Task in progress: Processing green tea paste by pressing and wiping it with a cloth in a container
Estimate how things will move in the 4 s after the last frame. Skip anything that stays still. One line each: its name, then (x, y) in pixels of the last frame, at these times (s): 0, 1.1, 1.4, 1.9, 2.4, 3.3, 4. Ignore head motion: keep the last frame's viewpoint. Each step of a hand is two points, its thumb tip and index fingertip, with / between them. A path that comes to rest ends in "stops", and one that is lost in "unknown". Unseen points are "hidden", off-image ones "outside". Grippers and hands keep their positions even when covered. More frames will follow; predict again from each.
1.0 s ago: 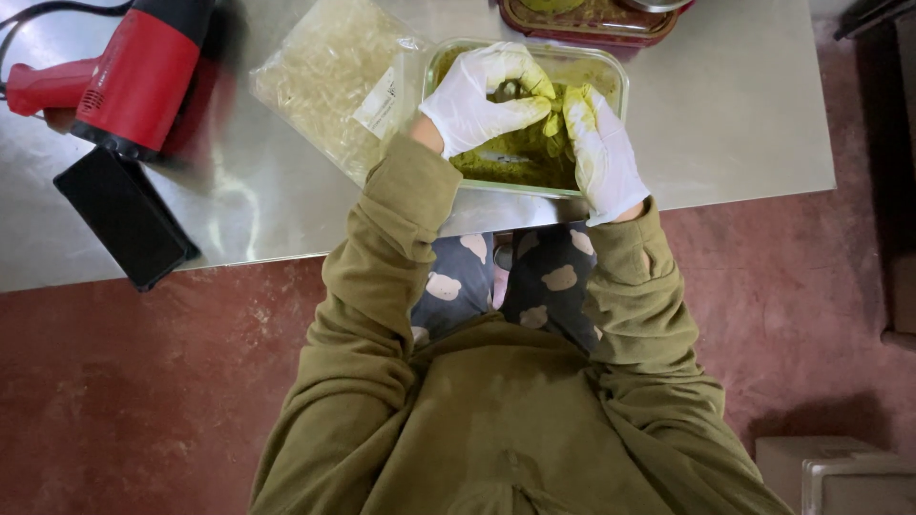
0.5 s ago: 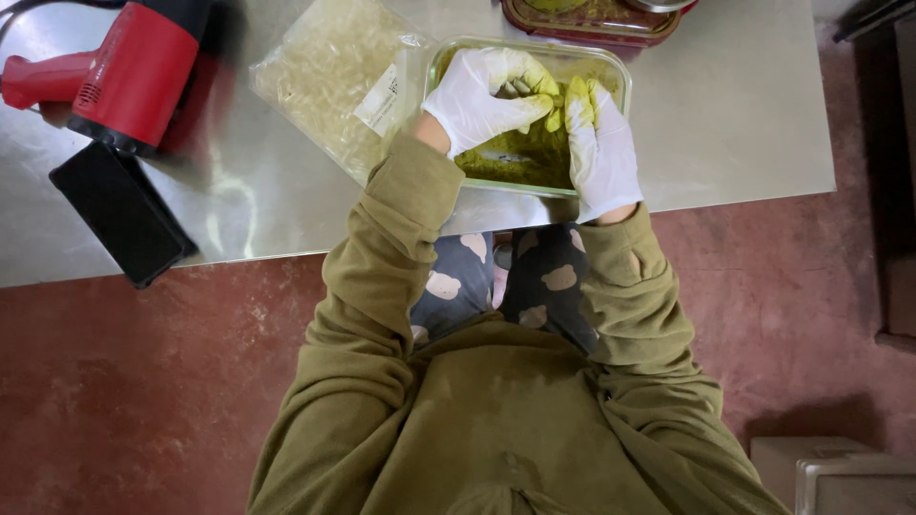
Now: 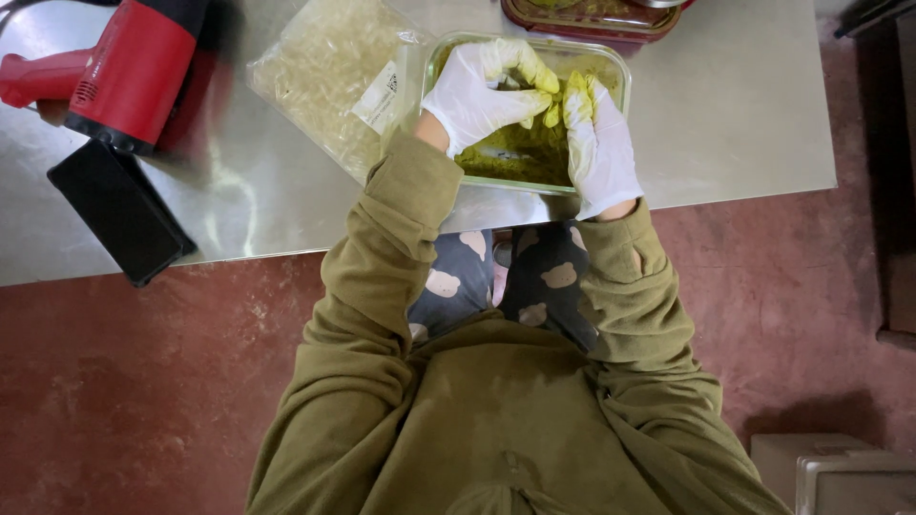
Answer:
left hand: (549, 97)/(550, 89) (549, 105)/(540, 98) (549, 99)/(548, 89) (553, 92)/(553, 81) (543, 96)/(548, 88) (557, 105)/(555, 96) (559, 106)/(583, 54)
right hand: (579, 99)/(575, 74) (578, 97)/(575, 78) (577, 96)/(572, 76) (586, 86)/(578, 66) (582, 97)/(582, 70) (580, 96)/(571, 75) (568, 91)/(564, 99)

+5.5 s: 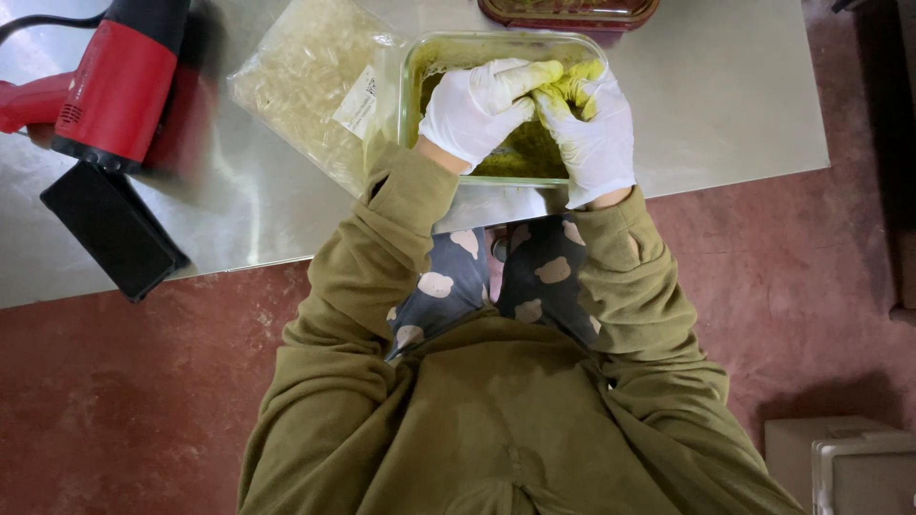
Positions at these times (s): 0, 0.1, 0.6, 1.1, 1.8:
left hand: (527, 105)/(553, 67) (530, 103)/(553, 68) (542, 100)/(553, 62) (534, 84)/(555, 54) (524, 88)/(532, 83)
right hand: (538, 90)/(556, 58) (538, 91)/(557, 58) (559, 86)/(554, 87) (564, 83)/(561, 66) (561, 76)/(560, 65)

